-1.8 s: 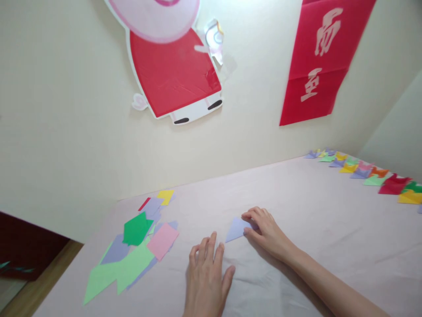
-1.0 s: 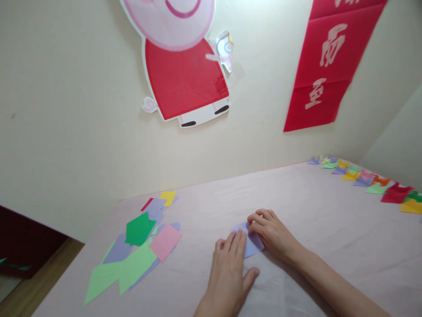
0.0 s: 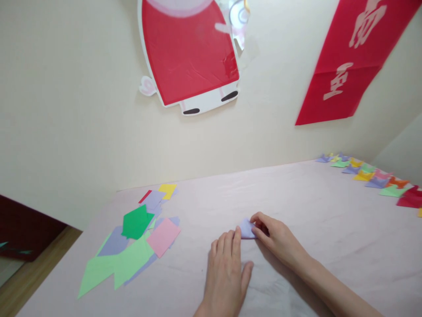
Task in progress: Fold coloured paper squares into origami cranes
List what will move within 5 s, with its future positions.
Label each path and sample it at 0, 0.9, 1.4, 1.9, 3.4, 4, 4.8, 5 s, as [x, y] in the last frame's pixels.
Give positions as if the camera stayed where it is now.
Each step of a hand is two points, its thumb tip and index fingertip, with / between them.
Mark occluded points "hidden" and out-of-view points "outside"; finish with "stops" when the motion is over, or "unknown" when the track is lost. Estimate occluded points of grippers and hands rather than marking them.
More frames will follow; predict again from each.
lavender origami paper: [246, 230] [246, 231] [246, 230] [249, 230] [252, 239] [249, 241] [247, 234] [246, 235]
left hand: [245, 259]/[240, 230] [250, 256]/[247, 235] [252, 259]/[252, 235] [251, 258]/[247, 238] [249, 260]/[246, 222] [245, 251]/[250, 256] [269, 283]/[256, 241] [271, 282]/[256, 241]
right hand: [255, 227]/[252, 227] [256, 226]/[250, 229] [257, 226]/[250, 229] [252, 233]/[251, 228] [269, 242]/[258, 243] [261, 251]/[261, 256] [255, 226]/[256, 231] [255, 226]/[256, 231]

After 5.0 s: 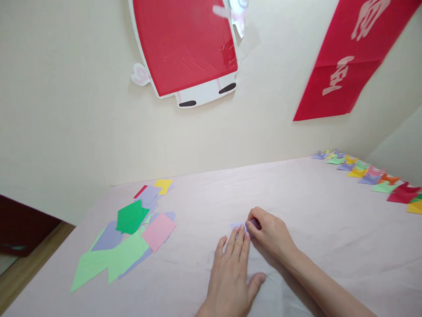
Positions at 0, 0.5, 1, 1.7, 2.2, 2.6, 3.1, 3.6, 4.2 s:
lavender origami paper: [241, 230] [241, 230] [241, 230] [244, 230] [245, 231] [244, 230] [246, 230] [252, 235] [253, 233]
left hand: [264, 274]/[251, 235] [264, 274]/[250, 234] [266, 274]/[249, 237] [268, 275]/[250, 236] [266, 276]/[248, 237] [251, 262]/[240, 245] [234, 246]/[231, 226] [242, 236]/[249, 236] [239, 226]/[249, 228]
right hand: [250, 221]/[251, 226] [250, 220]/[251, 225] [249, 220]/[250, 225] [250, 224]/[247, 226] [251, 233]/[244, 226] [264, 238]/[246, 221] [270, 239]/[251, 216] [278, 246]/[250, 228] [275, 237]/[261, 241]

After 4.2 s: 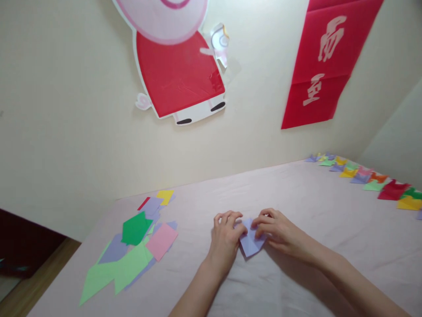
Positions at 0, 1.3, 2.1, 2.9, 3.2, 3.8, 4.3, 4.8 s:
lavender origami paper: [250, 238] [242, 230] stops
left hand: [237, 232]/[247, 233] [266, 272]/[249, 238] [267, 273]/[247, 238] [268, 274]/[247, 237] [268, 273]/[246, 237] [269, 278]/[246, 236] [257, 272]/[245, 240] [238, 264]/[233, 250]
right hand: [270, 240]/[257, 245] [248, 221]/[248, 223] [247, 221]/[248, 222] [246, 220]/[248, 223] [245, 220]/[248, 223] [247, 231]/[246, 226] [249, 233]/[246, 226] [264, 231]/[248, 215]

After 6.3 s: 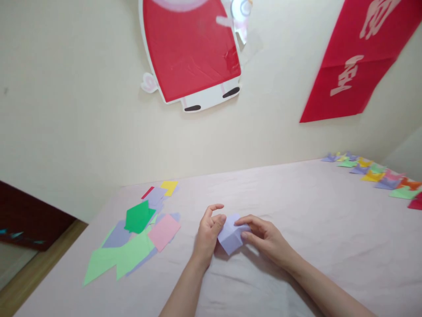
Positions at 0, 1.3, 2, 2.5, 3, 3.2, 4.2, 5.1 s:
lavender origami paper: [232, 233] [240, 226] [237, 225] [243, 224] [242, 221] [242, 224] [238, 226] [244, 214]
left hand: [225, 215]/[222, 208] [244, 230]/[235, 208] [236, 223]/[231, 216] [241, 225]/[241, 221] [237, 224]/[238, 225] [239, 224]/[240, 225] [237, 223]/[238, 226] [244, 222]/[248, 227]
right hand: [241, 233]/[236, 226] [245, 222]/[243, 225] [243, 226]/[242, 229] [245, 223]/[244, 226] [245, 222]/[247, 225] [244, 222]/[248, 227] [244, 222]/[245, 225] [253, 220]/[251, 222]

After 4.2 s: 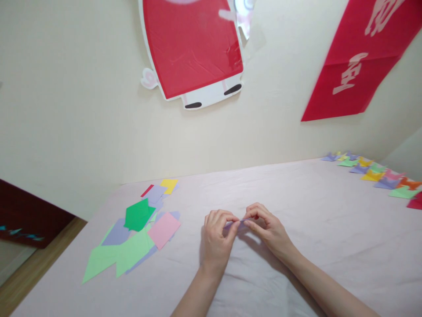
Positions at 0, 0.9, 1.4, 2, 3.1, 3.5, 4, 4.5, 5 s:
lavender origami paper: [239, 225] [245, 213] [245, 216] [241, 217] [241, 223] [239, 222] [247, 224] [246, 231] [242, 231]
left hand: [238, 222]/[238, 225] [244, 221]/[249, 225] [237, 221]/[242, 225] [235, 221]/[239, 224] [243, 224]/[242, 225] [242, 223]/[243, 227] [245, 226]/[247, 238] [235, 246]/[249, 239] [235, 247]/[245, 240]
right hand: [245, 220]/[246, 223] [253, 218]/[252, 221] [249, 222]/[246, 213] [247, 223]/[243, 221] [246, 218]/[245, 223] [246, 218]/[245, 222] [248, 214]/[251, 221] [241, 224]/[241, 226] [249, 235]/[246, 239]

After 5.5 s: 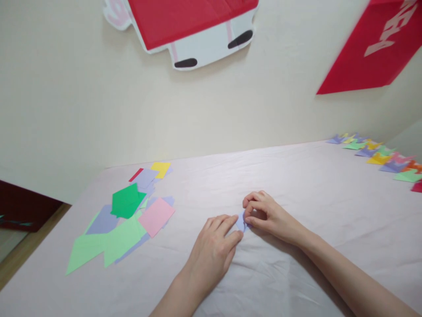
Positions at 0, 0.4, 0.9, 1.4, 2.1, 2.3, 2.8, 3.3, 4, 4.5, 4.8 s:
lavender origami paper: [241, 222] [241, 221] [240, 222] [240, 221] [240, 222] [241, 222] [241, 221] [243, 222] [247, 227] [244, 231] [244, 229]
left hand: [235, 240]/[245, 239] [236, 239]/[247, 236] [236, 242]/[250, 235] [236, 241]/[249, 234] [237, 242]/[249, 233] [237, 242]/[248, 232] [236, 240]/[248, 233] [238, 239]/[243, 243] [238, 241]/[250, 227] [244, 239]/[246, 231] [247, 241]/[246, 235]
right hand: [246, 218]/[247, 222] [244, 217]/[246, 220] [244, 216]/[246, 220] [245, 216]/[248, 220] [245, 216]/[247, 218] [248, 213]/[246, 215] [250, 221]/[244, 216] [255, 217]/[244, 216] [257, 215]/[252, 216] [254, 228]/[241, 225] [251, 226]/[246, 232]

